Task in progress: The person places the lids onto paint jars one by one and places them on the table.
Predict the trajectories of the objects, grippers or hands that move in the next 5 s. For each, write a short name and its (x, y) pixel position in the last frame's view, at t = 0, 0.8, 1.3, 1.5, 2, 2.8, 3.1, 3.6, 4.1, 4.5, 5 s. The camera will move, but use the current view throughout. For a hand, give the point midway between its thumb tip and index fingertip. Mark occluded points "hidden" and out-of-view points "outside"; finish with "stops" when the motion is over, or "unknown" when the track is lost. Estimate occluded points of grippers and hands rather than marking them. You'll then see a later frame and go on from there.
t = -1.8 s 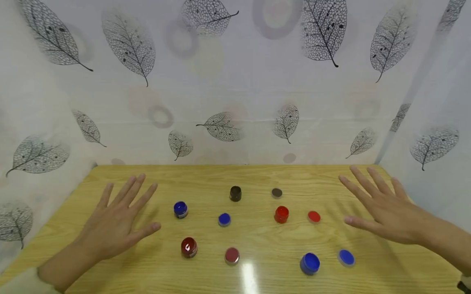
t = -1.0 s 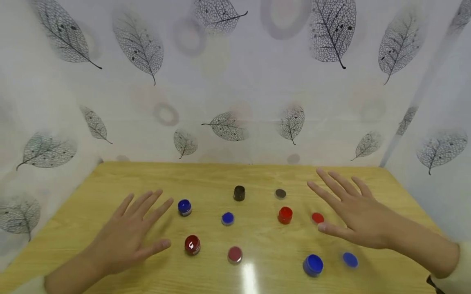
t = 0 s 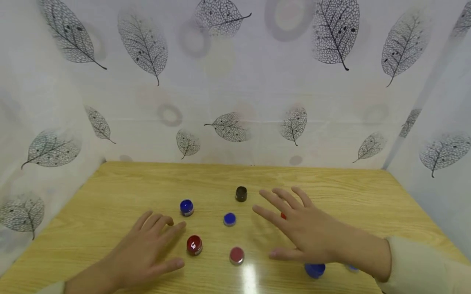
dark red paint jar: (194, 246) (194, 246) (194, 246) (194, 246) (194, 246) (206, 254) (212, 255) (229, 266) (232, 272) stops
dark red jar lid: (237, 256) (237, 256) (237, 256) (235, 256) (235, 252) (234, 243) (233, 244) (233, 260) (235, 266) stops
left hand: (185, 243) (200, 241) (205, 240) (207, 239) (208, 238) (218, 253) (222, 259) (243, 265) (244, 272) (245, 274) (248, 273)
right hand: (260, 231) (237, 251) (235, 257) (235, 258) (236, 259) (230, 249) (227, 250) (226, 263) (229, 268) stops

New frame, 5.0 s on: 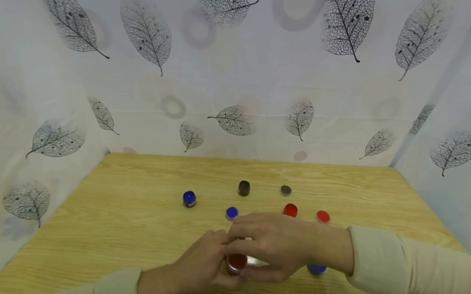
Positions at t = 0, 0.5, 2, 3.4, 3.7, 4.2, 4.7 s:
dark red paint jar: (235, 267) (236, 263) (237, 269) (234, 279) (236, 270) (237, 259) (238, 249)
dark red jar lid: (237, 261) (239, 258) (239, 265) (236, 278) (238, 267) (239, 256) (240, 247)
left hand: (249, 267) (249, 266) (251, 271) (252, 277) (252, 270) (250, 260) (246, 258)
right hand: (229, 265) (233, 263) (230, 265) (238, 279) (234, 272) (237, 257) (242, 250)

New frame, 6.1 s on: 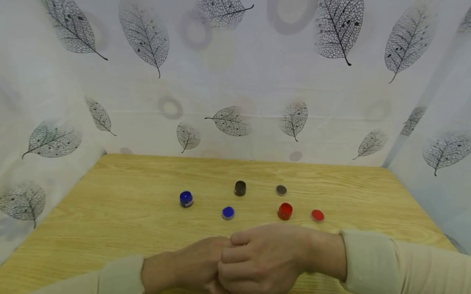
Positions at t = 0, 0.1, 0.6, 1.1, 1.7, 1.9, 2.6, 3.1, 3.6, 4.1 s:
dark red paint jar: hidden hidden hidden (232, 268) (235, 255) (235, 254) hidden hidden (235, 277) (239, 269)
dark red jar lid: hidden hidden hidden (234, 266) (236, 252) (236, 251) hidden hidden (236, 275) (240, 267)
left hand: (249, 280) (249, 279) (250, 276) (249, 269) (242, 257) (243, 257) (249, 278) (241, 282) (245, 279) (228, 265)
right hand: (230, 290) (230, 289) (231, 279) (230, 270) (229, 256) (232, 255) (226, 278) (230, 287) (229, 278) (237, 273)

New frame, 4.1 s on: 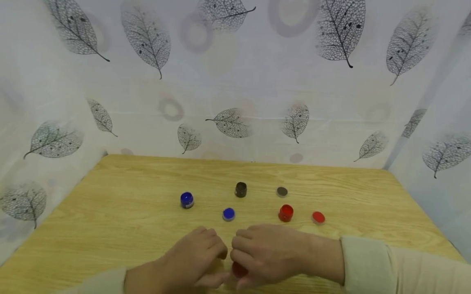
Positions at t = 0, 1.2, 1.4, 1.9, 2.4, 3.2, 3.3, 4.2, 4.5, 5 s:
left hand: (228, 267) (185, 197) (183, 196) (185, 197) (188, 199) (196, 193) (197, 193) (198, 195) (195, 197) (198, 201)
right hand: (237, 275) (238, 282) (233, 272) (231, 228) (230, 217) (231, 218) (232, 218) (232, 218) (229, 218) (227, 212)

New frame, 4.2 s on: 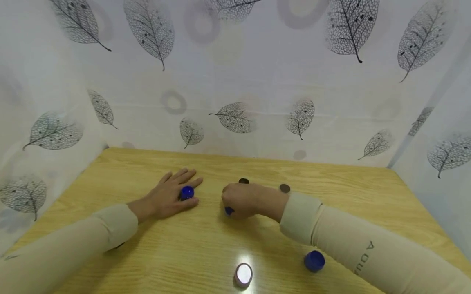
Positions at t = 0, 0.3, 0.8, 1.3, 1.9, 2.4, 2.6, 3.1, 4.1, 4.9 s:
dark blue paint jar: (187, 194) (186, 194) (188, 194) (205, 208) (232, 231) (237, 235) (237, 236) (237, 236) (241, 233) (237, 244)
dark blue jar lid: (230, 210) (229, 210) (228, 206) (231, 197) (242, 217) (241, 227) (241, 229) (239, 231) (243, 229) (238, 240)
left hand: (199, 190) (197, 192) (200, 196) (218, 212) (238, 240) (249, 241) (249, 242) (247, 243) (240, 242) (241, 252)
right hand: (234, 214) (231, 214) (229, 208) (229, 201) (239, 220) (239, 230) (238, 232) (235, 235) (244, 234) (238, 236)

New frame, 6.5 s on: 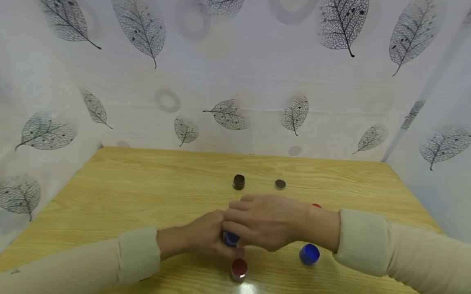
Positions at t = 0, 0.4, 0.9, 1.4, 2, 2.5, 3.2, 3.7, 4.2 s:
dark blue paint jar: (230, 239) (232, 237) (234, 231) (234, 234) (231, 237) (235, 236) (232, 237) (234, 235) (239, 234)
left hand: (245, 245) (246, 242) (245, 235) (246, 239) (243, 243) (249, 241) (242, 240) (241, 238) (236, 236)
right hand: (231, 237) (232, 235) (234, 232) (231, 232) (232, 234) (236, 235) (236, 238) (237, 237) (242, 238)

